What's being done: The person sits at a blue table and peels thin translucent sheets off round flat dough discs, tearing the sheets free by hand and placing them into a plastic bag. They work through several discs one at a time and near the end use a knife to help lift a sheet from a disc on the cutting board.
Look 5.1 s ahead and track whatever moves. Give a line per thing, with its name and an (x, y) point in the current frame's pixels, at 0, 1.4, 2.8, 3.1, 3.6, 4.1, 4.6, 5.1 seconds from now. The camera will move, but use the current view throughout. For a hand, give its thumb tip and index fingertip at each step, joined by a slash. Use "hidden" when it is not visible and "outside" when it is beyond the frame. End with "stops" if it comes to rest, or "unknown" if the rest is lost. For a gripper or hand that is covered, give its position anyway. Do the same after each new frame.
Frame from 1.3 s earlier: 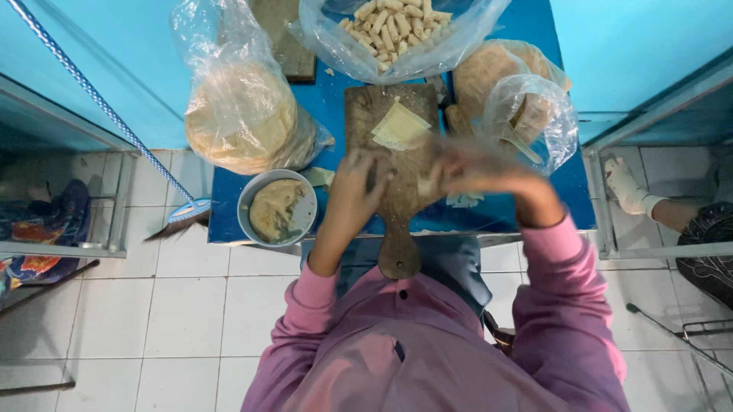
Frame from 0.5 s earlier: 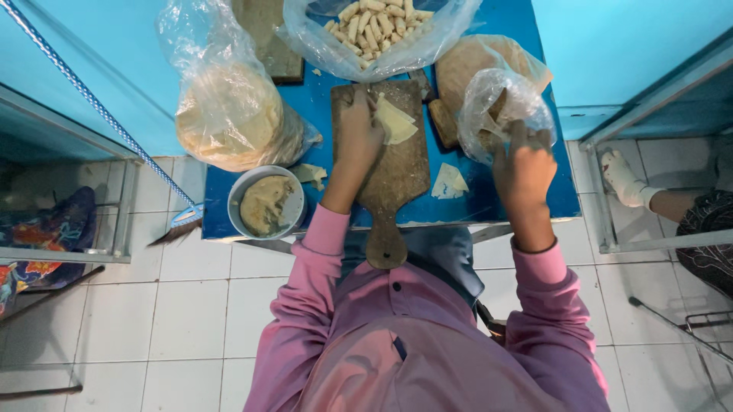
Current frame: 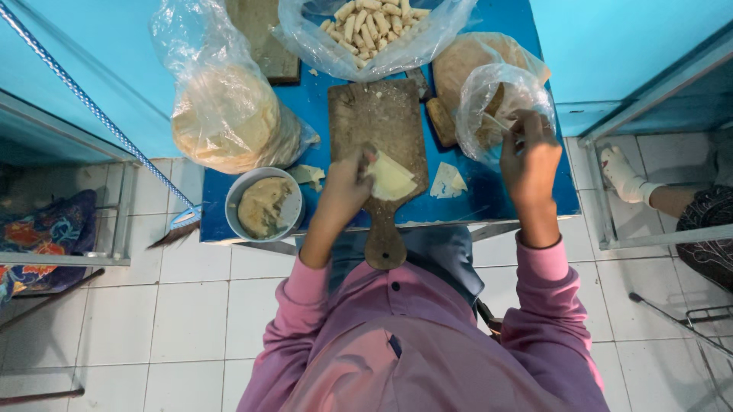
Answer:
pale triangular pastry wrapper: (391, 179) (330, 129) (324, 109) (329, 110) (343, 114) (346, 113) (340, 112) (326, 109)
small plastic spoon: (495, 121) (354, 128) (343, 112) (404, 98) (467, 128) stops
left hand: (371, 176)/(371, 155) (315, 139)/(308, 129) (313, 126)/(320, 109) (317, 125)/(319, 106) (332, 129)/(330, 104) (336, 117)/(339, 101) (333, 118)/(333, 107) (322, 123)/(322, 115)
right hand: (508, 133)/(514, 118) (377, 124)/(384, 111) (363, 111)/(370, 97) (423, 98)/(432, 90) (399, 107)/(410, 91) (363, 117)/(364, 92) (350, 119)/(360, 91) (331, 131)/(336, 108)

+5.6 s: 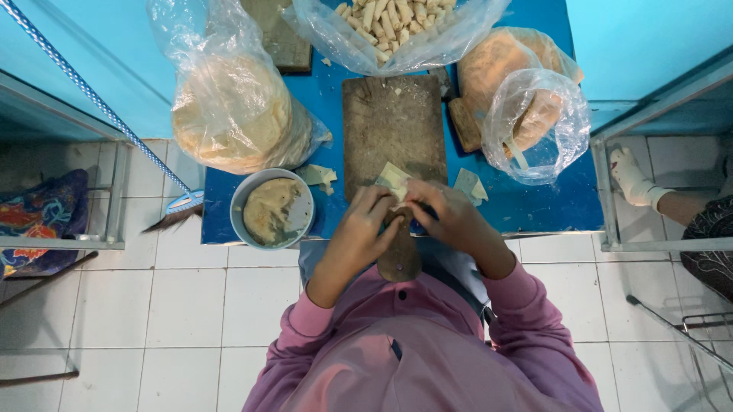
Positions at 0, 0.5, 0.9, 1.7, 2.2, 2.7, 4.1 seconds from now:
pale triangular pastry wrapper: (396, 187) (401, 168) (397, 163) (404, 144) (406, 134) (404, 126) hidden
pale triangular pastry wrapper: hidden hidden hidden (413, 155) (413, 155) (413, 155) (416, 220)
small plastic spoon: (515, 152) (515, 152) (515, 152) (515, 152) (515, 152) (515, 152) (565, 176)
left hand: (397, 221)/(394, 204) (395, 188)/(397, 179) (395, 186)/(397, 177) (398, 163)/(402, 155) (403, 156)/(405, 147) (398, 138)/(396, 124) (401, 237)/(384, 226)
right hand: (409, 205)/(408, 184) (411, 182)/(410, 156) (411, 185)/(406, 169) (415, 160)/(407, 133) (414, 151)/(406, 124) (418, 143)/(412, 124) (556, 184)/(574, 171)

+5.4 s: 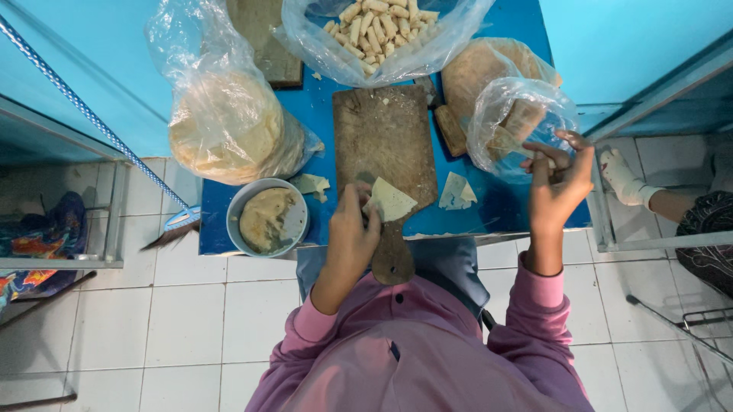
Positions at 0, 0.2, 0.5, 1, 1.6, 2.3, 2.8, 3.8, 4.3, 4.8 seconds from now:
pale triangular pastry wrapper: (391, 199) (390, 198) (382, 195) (363, 188) (358, 185) (393, 178) (366, 181) (338, 188) (332, 178) (341, 172)
small plastic spoon: (518, 149) (519, 149) (449, 184) (380, 193) (471, 143) (482, 158) stops
left hand: (375, 206)/(367, 191) (372, 206)/(363, 187) (362, 200)/(355, 182) (343, 189)/(331, 172) (335, 190)/(339, 178) (382, 186)/(385, 178) (356, 189)/(359, 181) (330, 203)/(333, 190) (327, 191)/(328, 185) (335, 181)/(335, 176)
right hand: (542, 152)/(560, 134) (552, 158)/(572, 147) (484, 190)/(501, 175) (401, 205)/(406, 198) (481, 158)/(494, 142) (409, 180)/(418, 152) (383, 180)/(384, 152) (349, 206)/(342, 179) (340, 199)/(337, 169) (348, 177)/(342, 161)

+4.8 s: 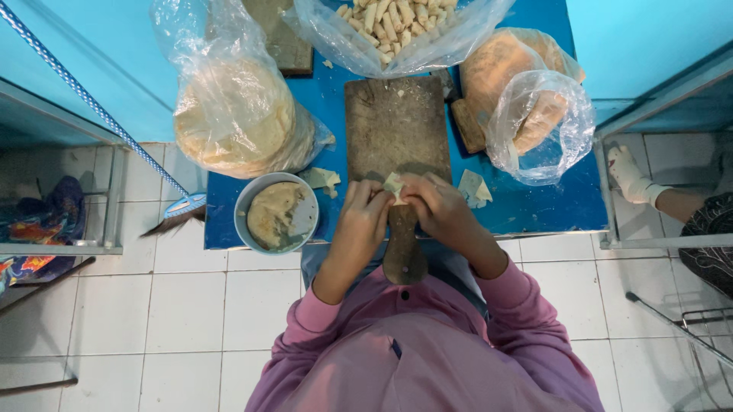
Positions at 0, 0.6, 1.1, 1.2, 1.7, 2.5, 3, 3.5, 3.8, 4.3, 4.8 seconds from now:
pale triangular pastry wrapper: (395, 190) (408, 179) (392, 168) (387, 162) (382, 140) hidden hidden hidden hidden hidden hidden
clear plastic bag of dough discs: (236, 116) (236, 116) (236, 116) (236, 116) (236, 116) (264, 91) (272, 91) (267, 93) (279, 89) (286, 74) (290, 81)
left hand: (389, 205)/(391, 197) (398, 188)/(401, 182) (382, 176)/(384, 171) (380, 172)/(381, 163) (367, 152)/(367, 132) outside (150, 8)/outside outside outside (36, 17)/outside (146, 89)/outside
right hand: (405, 197)/(399, 178) (419, 184)/(409, 157) (400, 175)/(393, 148) (402, 165)/(389, 139) (393, 149)/(386, 115) outside outside outside outside/(167, 13) (147, 82)/(96, 51) (176, 80)/(123, 43)

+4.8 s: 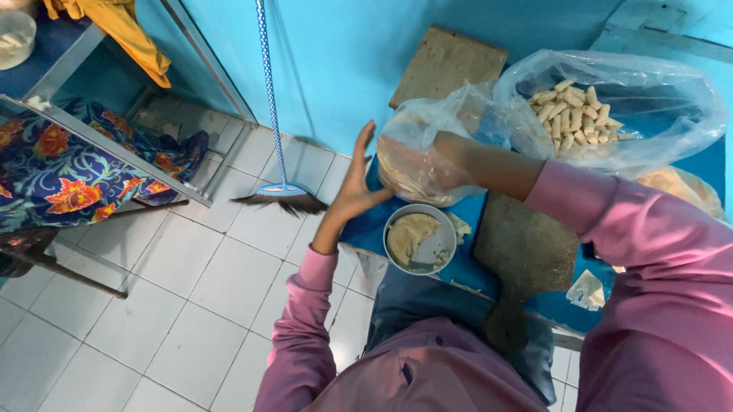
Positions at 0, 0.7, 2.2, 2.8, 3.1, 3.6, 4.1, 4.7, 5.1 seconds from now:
left hand: (403, 186)/(375, 112) (414, 169)/(371, 100) (419, 170)/(368, 101) (412, 177)/(365, 104) (411, 176)/(364, 106) (411, 179)/(365, 108) (407, 171)/(363, 109) (407, 163)/(365, 104) (406, 159)/(363, 101)
right hand: (407, 175)/(388, 143) (436, 165)/(400, 118) (429, 156)/(406, 109) (418, 184)/(400, 121) (424, 171)/(396, 120) (420, 175)/(390, 133) (438, 162)/(405, 120) (418, 181)/(400, 122) (419, 177)/(397, 119)

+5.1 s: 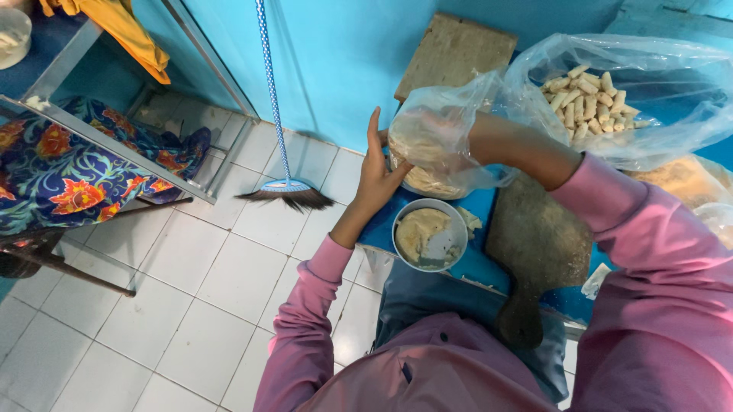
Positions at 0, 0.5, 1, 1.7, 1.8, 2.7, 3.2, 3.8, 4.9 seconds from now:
stack of round dough discs: (428, 135) (437, 132) (526, 84) (725, 106) (719, 133) (671, 231) (680, 258) (569, 275) (576, 294)
left hand: (421, 154)/(377, 96) (426, 156)/(375, 97) (427, 166)/(409, 95) (485, 134)/(513, 117) (447, 106)/(459, 72) (466, 157)/(478, 127) (434, 95)/(417, 63) (512, 283)/(538, 266) (552, 321)/(560, 248)
right hand: (432, 173)/(410, 113) (445, 149)/(418, 94) (538, 90)/(578, 17) outside outside outside outside (556, 356)/(662, 333) (567, 328)/(640, 281)

